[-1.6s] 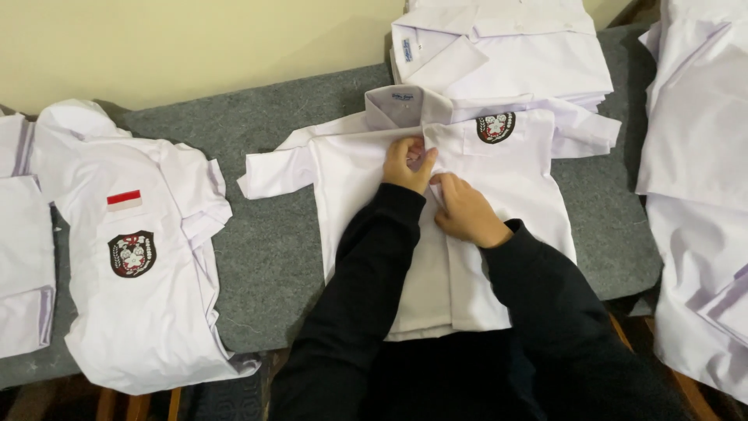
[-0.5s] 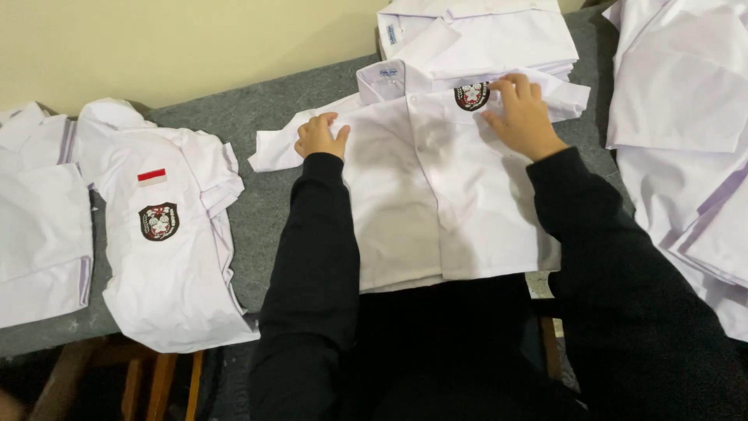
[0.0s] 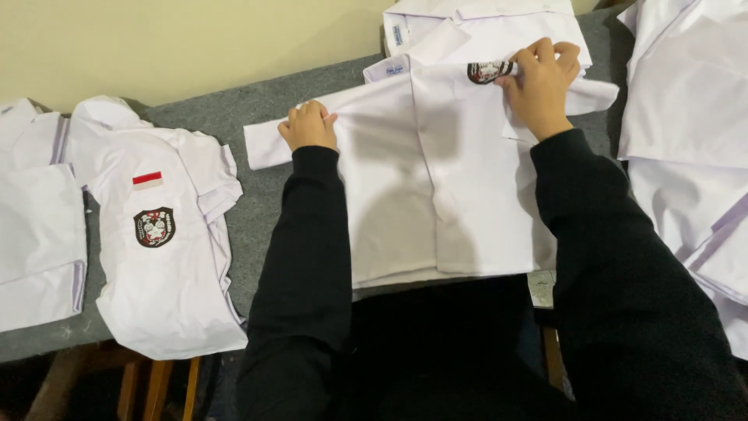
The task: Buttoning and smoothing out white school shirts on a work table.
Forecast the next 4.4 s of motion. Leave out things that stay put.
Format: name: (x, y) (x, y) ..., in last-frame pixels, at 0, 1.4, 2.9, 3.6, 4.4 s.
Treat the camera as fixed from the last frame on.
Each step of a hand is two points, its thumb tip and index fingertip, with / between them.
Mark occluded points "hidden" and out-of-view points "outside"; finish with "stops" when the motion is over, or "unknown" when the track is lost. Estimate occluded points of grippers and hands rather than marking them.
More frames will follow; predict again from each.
left hand: (333, 116)/(326, 120) (440, 255)/(446, 241) (432, 182)/(431, 179) stops
right hand: (498, 75)/(516, 64) (444, 177)/(449, 177) (444, 176)/(446, 178) stops

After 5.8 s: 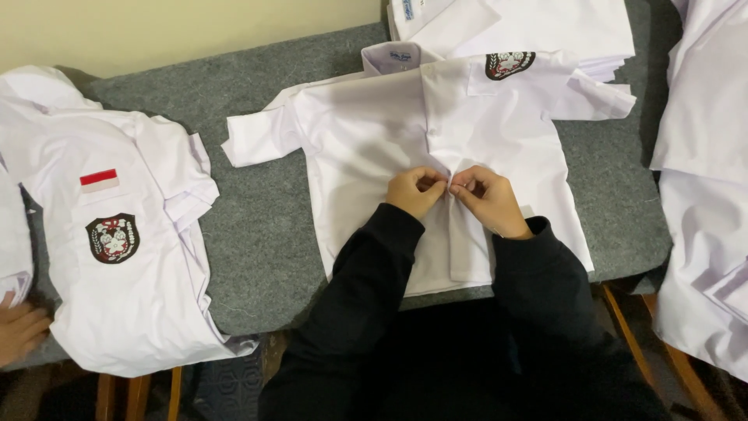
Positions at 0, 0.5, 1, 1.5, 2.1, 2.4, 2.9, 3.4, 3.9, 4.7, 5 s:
left hand: (444, 185)/(445, 181) (441, 182)/(439, 181) (441, 180)/(437, 181) (439, 182)/(437, 176) (438, 183)/(437, 182) (448, 194)/(447, 179) (450, 195)/(436, 182) (447, 196)/(431, 183) (446, 197)/(431, 182) (445, 196)/(427, 180) (444, 192)/(424, 177)

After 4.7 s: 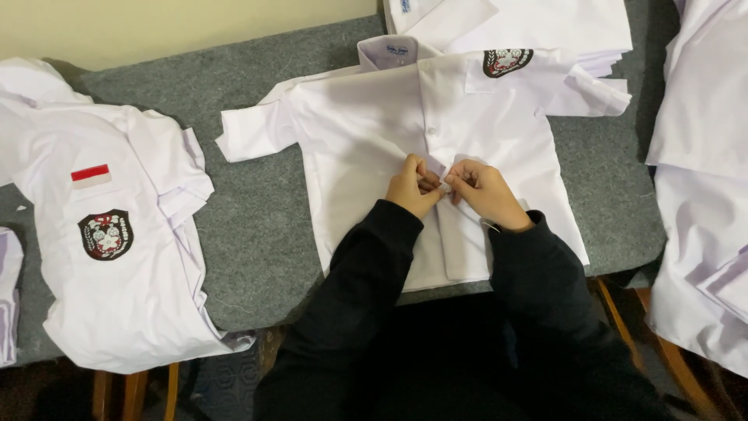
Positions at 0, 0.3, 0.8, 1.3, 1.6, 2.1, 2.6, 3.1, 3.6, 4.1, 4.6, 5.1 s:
white short-sleeved school shirt: (430, 127) (430, 127) (430, 128) (431, 131) (434, 133) (432, 138) (433, 146) (438, 201) (437, 228) (442, 247) stops
left hand: (441, 192)/(424, 175) (441, 188)/(421, 172) (438, 184)/(421, 172) (436, 185)/(431, 171) (444, 191)/(434, 168) (383, 275)/(377, 269) (330, 295)/(324, 316) (340, 331)/(319, 323) (344, 340)/(331, 342) (340, 367)/(336, 358) (238, 271)/(229, 267) (228, 230)/(221, 227)
right hand: (448, 180)/(446, 184) (446, 190)/(442, 181) (446, 190)/(444, 181) (441, 188)/(445, 180) (441, 194)/(447, 184) (517, 228)/(524, 211) (572, 245)/(583, 248) (568, 311)/(598, 280) (562, 305)/(569, 302) (566, 330)/(564, 330) (653, 216)/(666, 208) (654, 178)/(656, 189)

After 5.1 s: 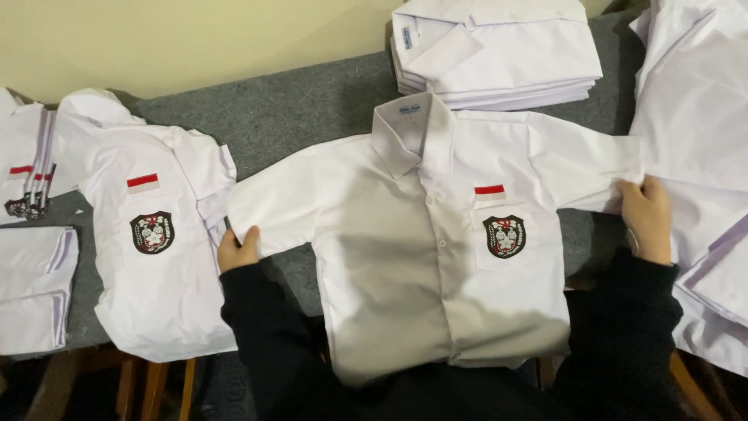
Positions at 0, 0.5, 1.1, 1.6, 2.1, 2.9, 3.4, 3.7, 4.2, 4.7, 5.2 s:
left hand: (253, 229)/(246, 228) (251, 236)/(246, 219) (306, 152)/(302, 136) (386, 141)/(374, 136) (378, 142)/(372, 138) (373, 137)/(369, 133) (370, 136)/(370, 132) (369, 135)/(370, 130) (387, 124)/(373, 119) (394, 122)/(379, 115) (421, 153)/(404, 125)
right hand: (623, 183)/(626, 193) (615, 187)/(610, 176) (521, 125)/(526, 102) (460, 116)/(455, 115) (449, 128)/(453, 123) (456, 125)/(456, 121) (451, 122)/(451, 120) (453, 119)/(452, 117) (438, 119)/(443, 113) (438, 118)/(452, 115) (426, 147)/(427, 126)

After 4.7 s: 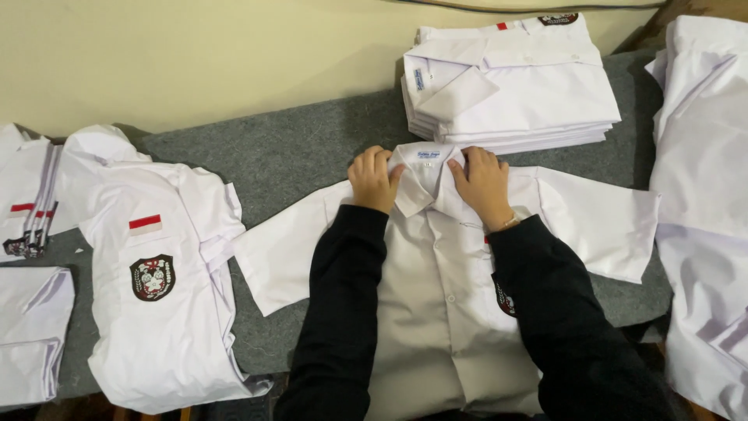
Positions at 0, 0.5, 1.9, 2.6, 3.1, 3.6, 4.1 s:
left hand: (405, 165)/(389, 156) (432, 194)/(415, 166) (424, 198)/(417, 165) (429, 200)/(422, 196) (426, 199)/(422, 191) stops
right hand: (450, 161)/(465, 157) (437, 190)/(439, 168) (437, 197)/(438, 175) (432, 197)/(453, 188) (435, 199)/(448, 199) (431, 202)/(439, 199) (428, 204)/(440, 203)

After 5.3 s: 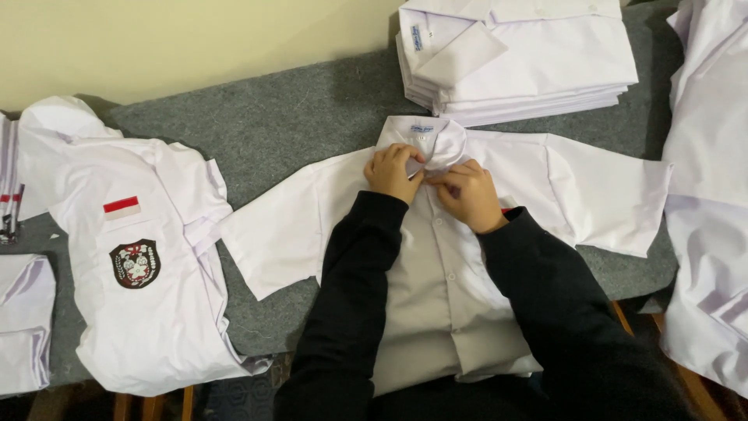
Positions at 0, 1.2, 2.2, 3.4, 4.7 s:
left hand: (422, 174)/(417, 164) (422, 169)/(418, 163) (426, 183)/(419, 177) (426, 170)/(417, 175) (403, 153)/(387, 150)
right hand: (437, 185)/(431, 182) (435, 168)/(431, 159) (428, 173)/(431, 169) (437, 148)/(436, 142) (465, 132)/(468, 125)

